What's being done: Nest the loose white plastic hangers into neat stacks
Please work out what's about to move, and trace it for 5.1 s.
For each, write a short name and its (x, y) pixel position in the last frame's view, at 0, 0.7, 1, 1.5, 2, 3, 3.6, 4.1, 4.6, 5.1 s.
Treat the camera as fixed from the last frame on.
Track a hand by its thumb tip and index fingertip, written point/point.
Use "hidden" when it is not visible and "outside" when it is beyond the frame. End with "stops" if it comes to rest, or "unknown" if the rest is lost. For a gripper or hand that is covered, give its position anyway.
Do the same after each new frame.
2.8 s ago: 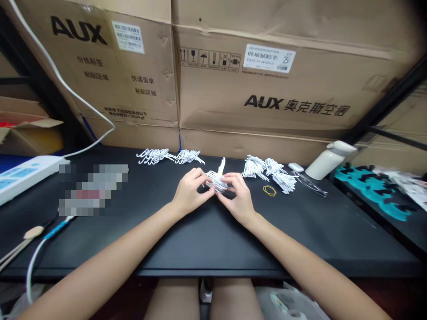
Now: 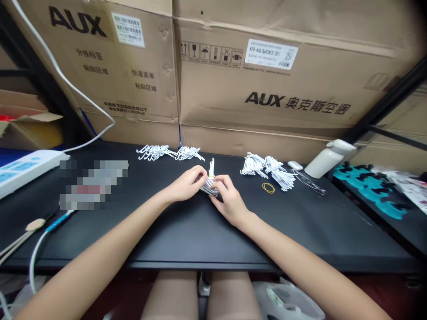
nested stack of white plastic hangers: (209, 184) (207, 186) (207, 186) (210, 182) (216, 183) (216, 183) (215, 179) (215, 178) (212, 173) (224, 173)
left hand: (208, 177)/(207, 181) (211, 180)/(210, 181) (209, 180)/(207, 182) (208, 177)/(207, 180) (213, 190)/(209, 179) (219, 185)/(204, 180) (217, 184)/(202, 182) (217, 184)/(201, 183) (212, 180)/(198, 182) (211, 181)/(211, 179)
right hand: (214, 195)/(209, 190) (213, 194)/(206, 194) (211, 196)/(204, 192) (213, 192)/(209, 189) (225, 184)/(223, 176) (222, 180)/(221, 181) (221, 181)/(221, 181) (221, 181)/(220, 182) (230, 170)/(227, 174) (225, 177)/(226, 172)

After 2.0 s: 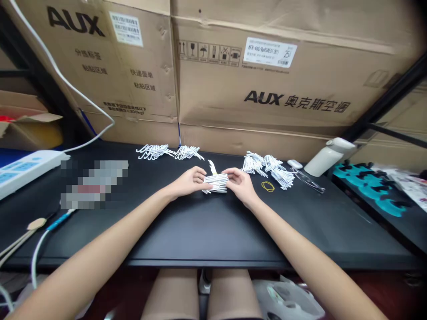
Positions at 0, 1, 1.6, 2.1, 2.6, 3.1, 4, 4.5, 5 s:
nested stack of white plastic hangers: (216, 182) (215, 182) (214, 178) (214, 177) (211, 172) (223, 172) (220, 163) (260, 159) (258, 160)
left hand: (213, 189)/(209, 178) (218, 184)/(203, 179) (216, 183)/(201, 181) (216, 182)/(200, 182) (212, 178)/(198, 181) (210, 180)/(210, 178) (200, 158)/(203, 162) (202, 160)/(205, 168) (205, 165)/(207, 170)
right hand: (224, 183)/(222, 174) (221, 179)/(220, 180) (220, 180)/(220, 179) (220, 179)/(220, 180) (229, 169)/(226, 173) (224, 175)/(225, 171) (234, 167)/(232, 167) (268, 163)/(271, 162) unknown

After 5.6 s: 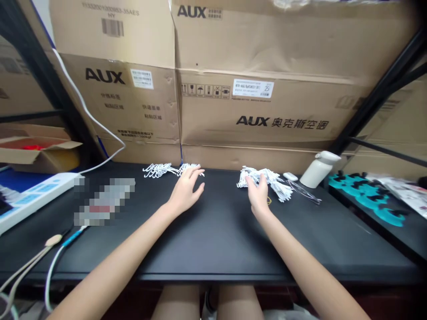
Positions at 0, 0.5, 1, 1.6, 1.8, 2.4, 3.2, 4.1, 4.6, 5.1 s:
bunch of loose white plastic hangers: (189, 169) (192, 171) (196, 186) (195, 196) (195, 194) (197, 196) (195, 199) (190, 203) stops
white plastic hanger: hidden hidden hidden hidden hidden hidden (218, 192) (200, 183) (197, 184) (198, 187)
white plastic hanger: hidden hidden hidden hidden hidden hidden hidden hidden (207, 193) (215, 190)
left hand: (205, 183)/(207, 173) (201, 173)/(201, 165) (203, 191)/(205, 181) (201, 204)/(204, 186) (203, 204)/(203, 186) (203, 202)/(205, 185) (203, 206)/(204, 187) (200, 182)/(202, 181) (198, 182)/(199, 185) (201, 186)/(201, 190)
right hand: (247, 176)/(258, 172) (237, 183)/(242, 170) (226, 190)/(228, 177) (205, 195)/(206, 198) (207, 196)/(208, 199) (213, 194)/(211, 197) (229, 190)/(225, 192) (212, 189)/(211, 187) (221, 194)/(219, 196) (227, 192)/(226, 195)

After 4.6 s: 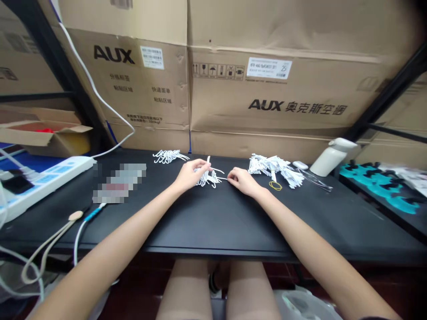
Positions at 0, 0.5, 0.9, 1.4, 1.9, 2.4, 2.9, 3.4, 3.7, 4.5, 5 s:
white plastic hanger: (209, 167) (209, 170) (210, 168) (211, 169) (207, 173) (200, 162) (199, 163) (200, 164) (200, 164) (207, 169) (209, 169)
white plastic hanger: (216, 178) (225, 176) (222, 168) (214, 170) (209, 174) hidden hidden hidden hidden hidden hidden
white plastic hanger: hidden hidden hidden hidden hidden hidden (211, 176) (218, 175) (229, 172) (224, 161) (212, 170)
left hand: (210, 164)/(210, 169) (213, 168)/(212, 174) (212, 168)/(212, 171) (213, 168)/(213, 170) (212, 168)/(212, 173) (202, 154)/(203, 158) (200, 154)/(202, 159) (203, 155)/(204, 160) (203, 155)/(204, 161) (211, 165)/(212, 167) (211, 165)/(213, 167)
right hand: (230, 179)/(229, 181) (237, 177)/(235, 180) (233, 171)/(232, 174) (223, 175)/(223, 177) (220, 178)/(218, 180) (220, 176)/(216, 172) (224, 179)/(223, 182) (230, 178)/(229, 180) (241, 175)/(238, 177) (232, 167)/(231, 169) (223, 175)/(220, 177)

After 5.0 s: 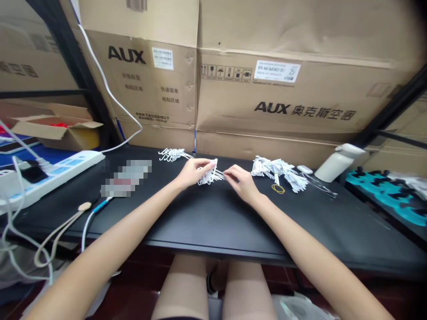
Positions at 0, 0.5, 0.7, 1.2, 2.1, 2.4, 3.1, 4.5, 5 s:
left hand: (215, 165)/(216, 167) (216, 164)/(216, 168) (216, 166)/(217, 163) (215, 166)/(216, 167) (216, 164)/(217, 170) (204, 155)/(207, 160) (210, 165)/(211, 163) (208, 158)/(210, 161) (211, 161)/(215, 162)
right hand: (226, 175)/(223, 177) (221, 178)/(220, 179) (220, 179)/(219, 182) (219, 181)/(218, 183) (216, 183)/(212, 185) (218, 179)/(217, 173) (223, 182)/(217, 181) (222, 174)/(224, 170) (220, 176)/(223, 173)

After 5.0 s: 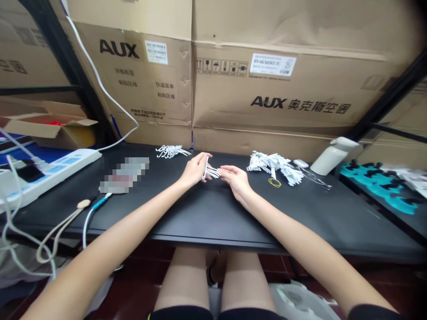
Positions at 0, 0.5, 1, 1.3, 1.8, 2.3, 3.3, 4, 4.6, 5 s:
white plastic hanger: hidden hidden hidden hidden hidden hidden hidden hidden (207, 171) (222, 172)
left hand: (208, 156)/(213, 157) (211, 157)/(214, 159) (210, 158)/(215, 163) (214, 162)/(217, 167) (215, 161)/(215, 169) (217, 159)/(212, 173) (218, 164)/(216, 167) (205, 153)/(205, 160) (202, 156)/(199, 161) (202, 156)/(198, 162)
right hand: (218, 171)/(221, 168) (215, 174)/(219, 170) (212, 177)/(214, 175) (212, 176)/(213, 176) (210, 178)/(214, 185) (208, 181)/(207, 193) unknown

